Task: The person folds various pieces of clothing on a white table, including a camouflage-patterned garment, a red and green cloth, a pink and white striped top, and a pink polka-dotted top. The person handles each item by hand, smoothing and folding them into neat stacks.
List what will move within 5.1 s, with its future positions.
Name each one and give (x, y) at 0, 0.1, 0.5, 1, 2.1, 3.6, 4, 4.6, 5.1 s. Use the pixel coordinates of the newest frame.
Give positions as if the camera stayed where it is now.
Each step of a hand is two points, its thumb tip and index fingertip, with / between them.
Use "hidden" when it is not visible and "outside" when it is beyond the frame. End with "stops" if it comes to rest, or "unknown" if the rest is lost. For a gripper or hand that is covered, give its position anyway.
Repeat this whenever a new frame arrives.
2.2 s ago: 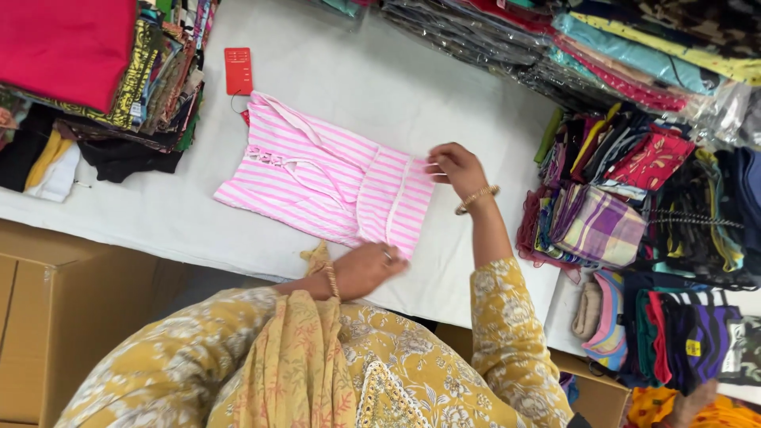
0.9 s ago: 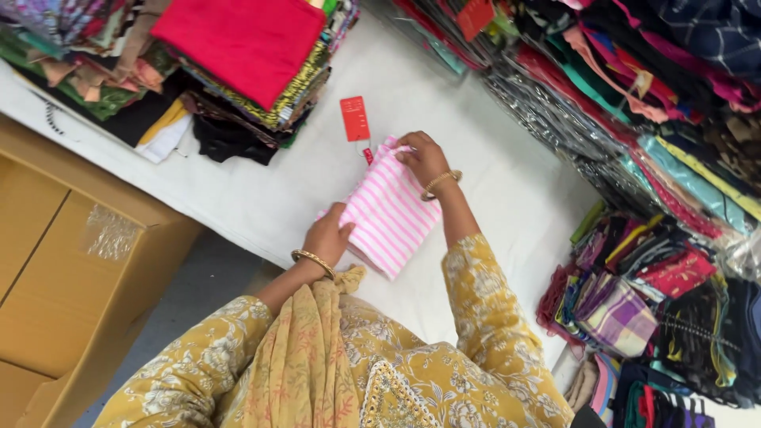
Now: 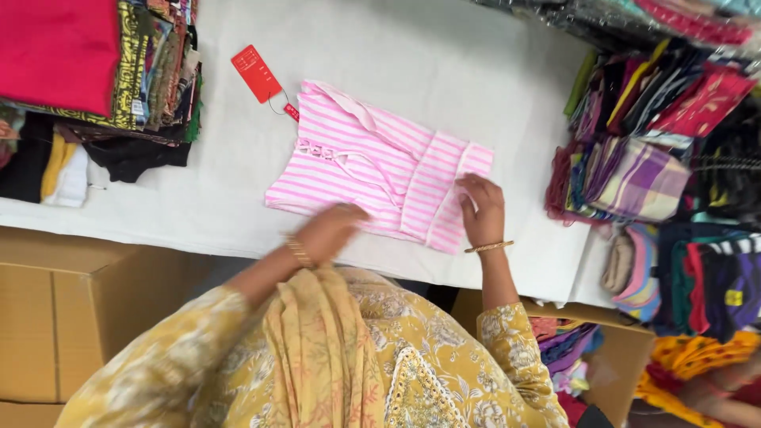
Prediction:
pink and white striped top: (375, 166) (386, 166) (378, 166) (384, 167) (401, 175) (392, 166) (394, 163) (385, 171) (386, 175)
left hand: (358, 233)/(371, 221) (310, 219)/(318, 200) (284, 197)/(272, 192) (307, 189)/(306, 155) (351, 134)/(346, 116) (417, 206)/(430, 167) (335, 221)/(343, 193) (416, 176)/(413, 152) (360, 151)/(367, 145)
right hand: (462, 196)/(458, 182) (445, 207)/(443, 197) (378, 195)/(378, 190) (340, 115)/(337, 107) (484, 182)/(494, 185) (435, 184)/(448, 160) (390, 165)/(402, 143) (401, 192)/(416, 174) (390, 178)/(388, 161)

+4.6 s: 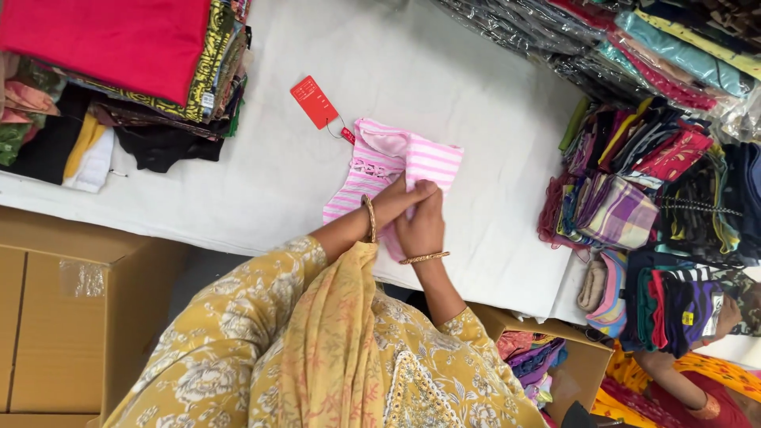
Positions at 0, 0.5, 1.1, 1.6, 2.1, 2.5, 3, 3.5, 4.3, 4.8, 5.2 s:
pink and white striped top: (395, 178) (393, 183) (374, 178) (411, 155) (404, 166) (408, 164) (401, 162) (406, 158) (401, 159) (402, 159) (410, 144)
left hand: (425, 186)/(422, 163) (371, 157)/(377, 152) (341, 211)/(308, 187) (359, 191)/(377, 183) (335, 177)/(331, 169) (367, 164)/(363, 161) (360, 176)/(350, 151) (359, 178)/(370, 171) (350, 178)/(364, 164) (357, 166)/(342, 140) (372, 149)/(362, 131)
right hand: (410, 200)/(426, 184) (401, 186)/(400, 169) (357, 135)/(358, 103) (463, 201)/(464, 190) (474, 227)/(477, 215) (469, 216)/(467, 209) (456, 214)/(450, 216) (444, 219)/(449, 219) (433, 215)/(438, 214) (450, 186)/(469, 176) (439, 180)/(449, 175)

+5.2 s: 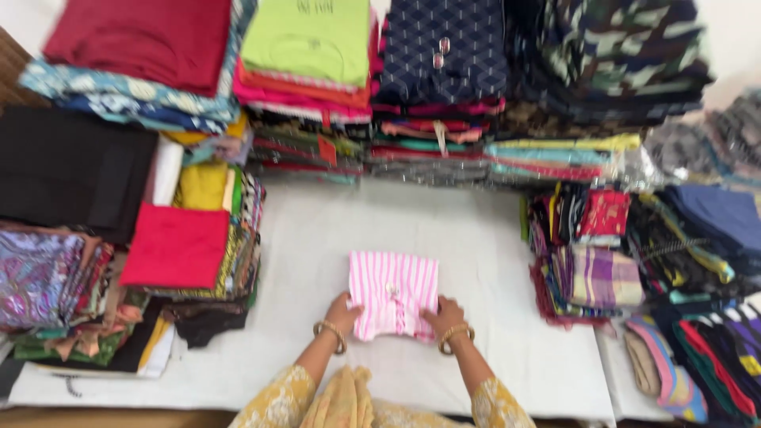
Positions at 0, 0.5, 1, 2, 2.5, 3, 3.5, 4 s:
pink and white striped top: (394, 294) (353, 113) (327, 12) hidden hidden hidden hidden hidden
pink polka-dot pants: outside outside outside outside outside outside outside (424, 330)
left hand: (362, 306)/(354, 296) (285, 126)/(277, 105) (263, 19)/outside (365, 384)/(375, 342) (382, 405)/(393, 354) (387, 413)/(400, 360) (389, 397)/(397, 361) (339, 321)/(336, 314)
right hand: (420, 312)/(431, 306) (408, 144)/(423, 129) (381, 48)/(400, 30) (581, 426)/(582, 415) outside unknown

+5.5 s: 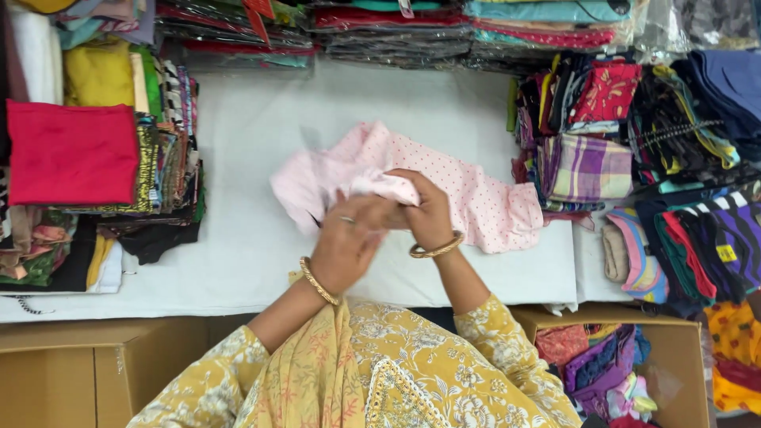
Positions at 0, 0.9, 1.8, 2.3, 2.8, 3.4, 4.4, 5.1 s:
pink polka-dot pants: (398, 184) (403, 149) (354, 143) (303, 184) (362, 155) (427, 178) (343, 184) (376, 203)
left hand: (387, 239)/(387, 197) (307, 136)/(303, 124) (202, 103)/(188, 69) unknown
right hand: (393, 203)/(393, 169) (433, 82)/(433, 62) (422, 197)/(421, 183) (487, 214)/(513, 208) (587, 171)/(606, 160) (655, 178)/(667, 177) (431, 194)/(434, 183) (515, 211)/(524, 205)

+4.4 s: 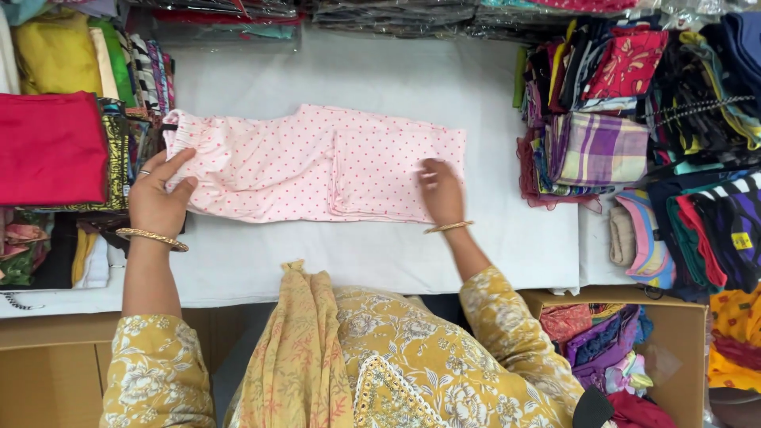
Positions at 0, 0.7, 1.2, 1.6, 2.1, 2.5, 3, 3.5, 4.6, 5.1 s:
pink polka-dot pants: (321, 164) (359, 186) (357, 190) (365, 192) (375, 188) (304, 188) (295, 182) (291, 188) (294, 177) (302, 173)
left hand: (196, 182)/(191, 151) (240, 216)/(233, 190) (234, 202)/(231, 178) (251, 203)/(247, 177) (337, 207)/(332, 183) (230, 186)/(236, 171) (229, 193)/(227, 165) (352, 243)/(366, 229) (252, 177)/(236, 146) (258, 183)/(241, 172)
right hand: (419, 174)/(423, 163) (508, 193)/(518, 187) (505, 182)/(512, 182) (504, 176)/(515, 179) (490, 170)/(498, 156) (301, 177)/(293, 159) (387, 184)/(387, 179) (365, 139)/(368, 127) (328, 180)/(335, 143) (350, 188)/(366, 167)

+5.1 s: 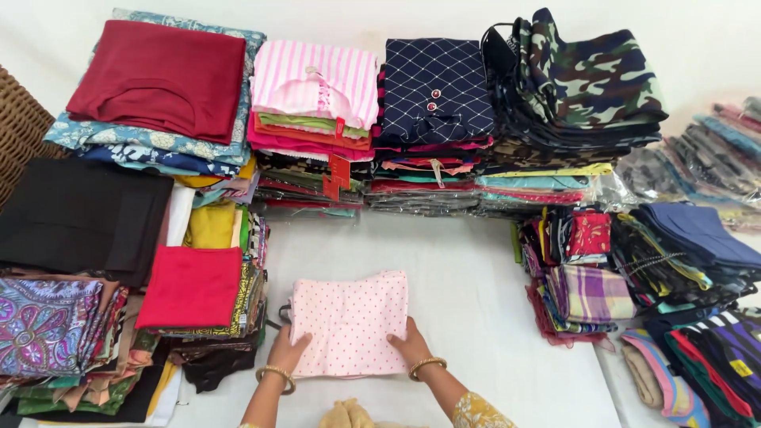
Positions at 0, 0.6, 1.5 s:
pink polka-dot pants: (348, 326) (319, 301) (159, 69)
left hand: (310, 336)/(296, 328) (272, 315)/(264, 281) (210, 126)/(198, 85)
right hand: (390, 336)/(400, 318) (374, 307)/(370, 278) (304, 224)/(298, 201)

